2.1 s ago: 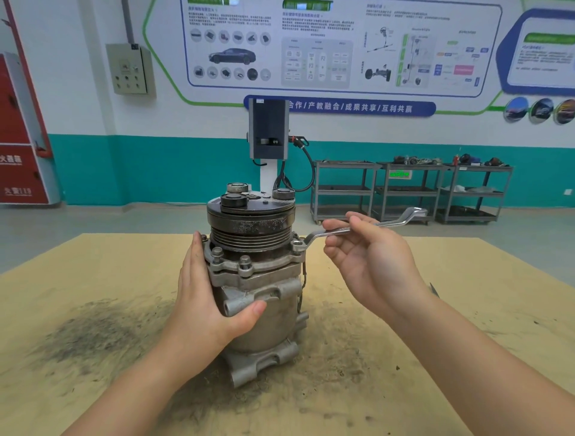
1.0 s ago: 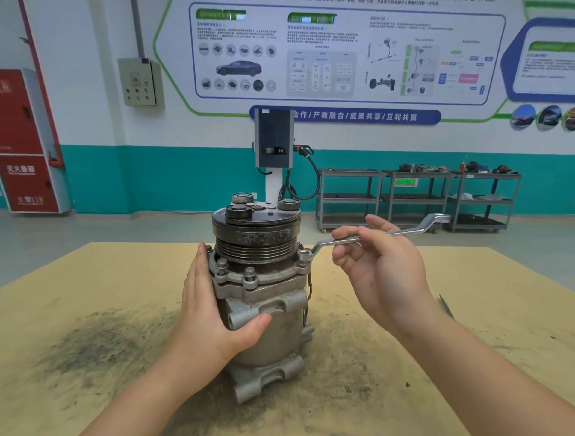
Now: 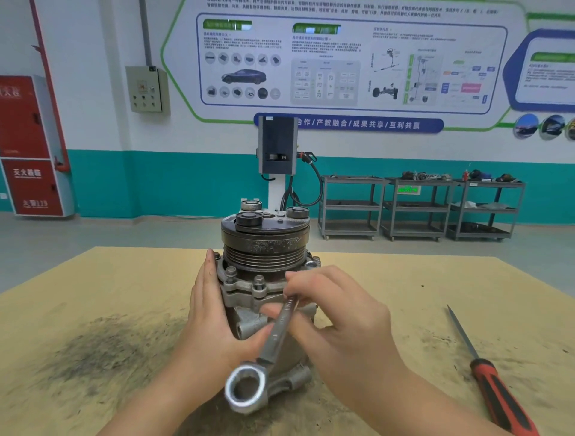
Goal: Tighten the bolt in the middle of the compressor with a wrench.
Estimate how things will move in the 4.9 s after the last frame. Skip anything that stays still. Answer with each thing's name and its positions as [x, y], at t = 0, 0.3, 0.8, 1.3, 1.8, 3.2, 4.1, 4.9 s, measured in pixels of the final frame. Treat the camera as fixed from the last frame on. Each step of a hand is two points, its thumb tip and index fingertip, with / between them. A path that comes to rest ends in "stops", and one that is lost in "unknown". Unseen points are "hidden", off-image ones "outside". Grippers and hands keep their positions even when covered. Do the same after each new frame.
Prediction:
silver offset ring wrench: [279, 333] [404, 236] [370, 248] [299, 308] [376, 247] [378, 246] [375, 252] [391, 251]
left hand: [284, 333]/[206, 241] [278, 329]/[209, 241] [277, 331]/[207, 242] [282, 331]/[208, 242] [277, 331]/[208, 243] [277, 330]/[207, 243] [279, 328]/[206, 240] [295, 328]/[196, 244]
right hand: [277, 300]/[287, 290] [372, 219]/[379, 213] [362, 241]/[365, 236] [287, 285]/[292, 276] [355, 240]/[374, 220] [367, 238]/[373, 225] [326, 242]/[326, 239] [373, 239]/[377, 235]

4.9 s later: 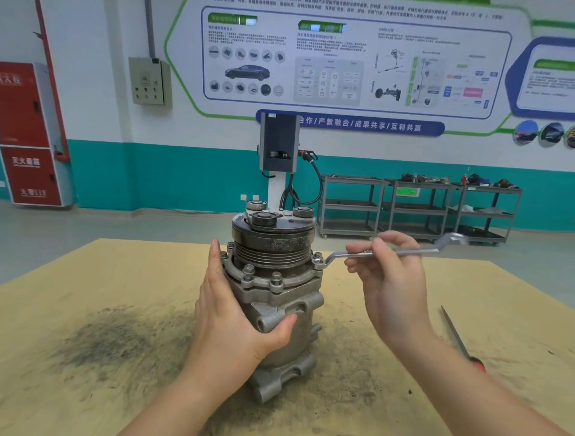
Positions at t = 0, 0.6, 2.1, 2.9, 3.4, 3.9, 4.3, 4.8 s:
silver offset ring wrench: [391, 253] [377, 279] [419, 264] [388, 260] [377, 254] [247, 349] [398, 272] [367, 251]
metal compressor with pulley: [275, 298] [266, 298] [269, 308] [268, 309] [268, 306] stops
left hand: [299, 321]/[209, 240] [325, 338]/[243, 241] [254, 281]/[254, 246] [235, 282]/[237, 268] [248, 291]/[223, 256] [274, 303]/[213, 249] [281, 307]/[210, 248] [280, 311]/[208, 247]
right hand: [374, 241]/[378, 237] [340, 258]/[329, 249] [412, 248]/[395, 246] [388, 244]/[371, 244] [376, 237]/[359, 243] [236, 319]/[249, 312] [385, 255]/[376, 251] [354, 239]/[355, 230]

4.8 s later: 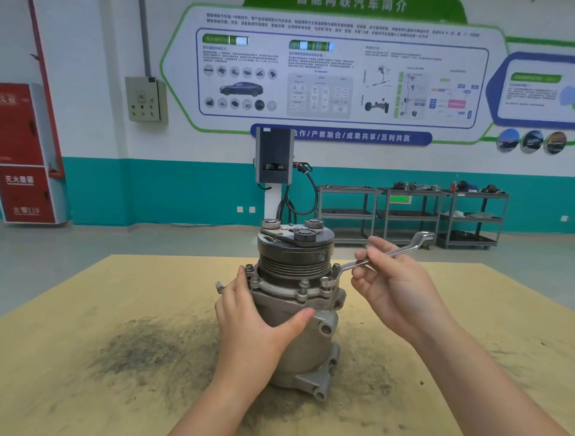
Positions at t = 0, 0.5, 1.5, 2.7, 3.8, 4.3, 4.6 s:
silver offset ring wrench: [379, 257] [287, 323] [391, 263] [361, 306] [394, 314] [398, 271] [308, 340]
left hand: [311, 311]/[236, 258] [296, 302]/[238, 261] [303, 313]/[233, 257] stops
right hand: [367, 247]/[368, 239] [289, 301]/[290, 298] [382, 260]/[381, 252] [327, 276]/[319, 272] [350, 279]/[338, 274] [387, 258]/[384, 259] [298, 311]/[307, 297]

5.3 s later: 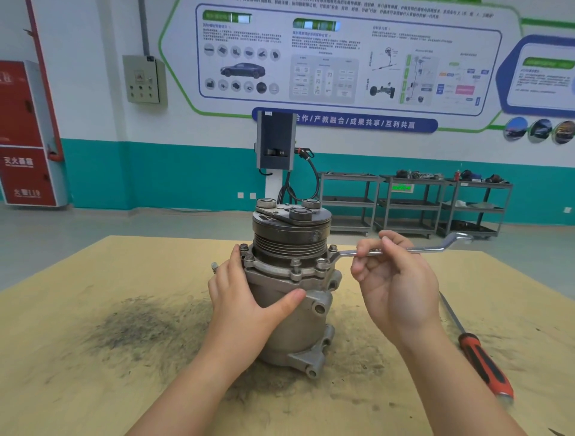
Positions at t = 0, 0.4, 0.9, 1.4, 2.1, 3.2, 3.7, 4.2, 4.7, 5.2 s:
silver offset ring wrench: [395, 252] [299, 321] [398, 253] [396, 295] [400, 255] [399, 252] [348, 295] [395, 253] [359, 316] [400, 252]
right hand: [381, 240]/[382, 236] [284, 288]/[292, 289] [396, 233]/[378, 247] [365, 254]/[333, 269] [395, 237]/[380, 245] [395, 235]/[373, 249] [317, 269]/[307, 277] [383, 241]/[376, 252] [324, 278]/[306, 286] [396, 237]/[368, 251]

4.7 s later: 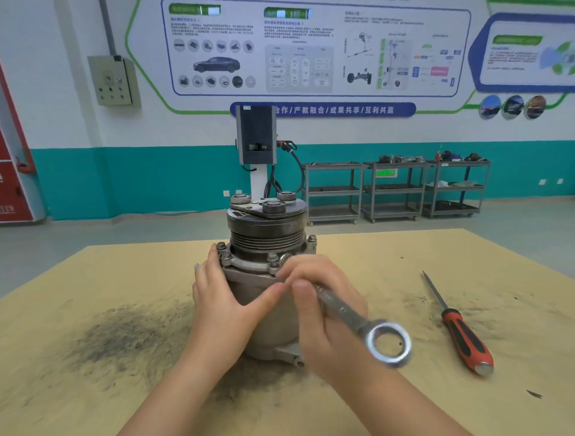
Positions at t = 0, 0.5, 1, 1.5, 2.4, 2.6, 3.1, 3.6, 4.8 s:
silver offset ring wrench: [334, 304] [374, 236] [337, 288] [366, 237] [374, 237] [369, 239] [378, 255] [365, 238] [366, 239]
right hand: [296, 269]/[281, 279] [369, 221]/[343, 238] [307, 254]/[288, 261] [363, 220]/[348, 234] [363, 221]/[343, 238] [364, 221]/[344, 237] [336, 232]/[335, 223] [353, 224]/[356, 222] [363, 223]/[352, 229]

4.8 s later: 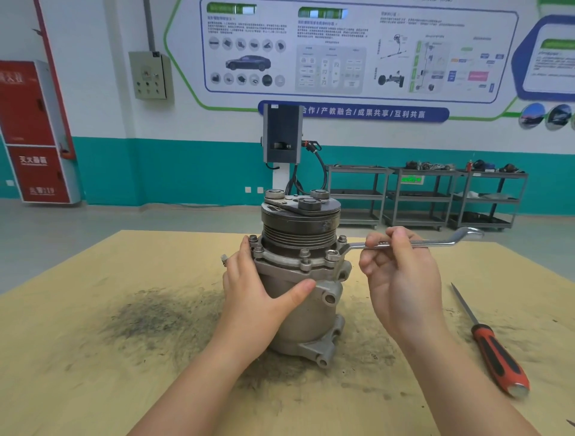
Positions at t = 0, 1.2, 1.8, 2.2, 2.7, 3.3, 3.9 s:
silver offset ring wrench: [402, 244] [417, 263] [415, 249] [393, 241] [369, 227] [397, 299] [300, 273]
right hand: [399, 227]/[387, 232] [387, 235]/[377, 243] [399, 233]/[397, 230] [384, 227]/[382, 225] [366, 214]/[364, 219] [359, 270]/[369, 268] [291, 253]/[298, 249]

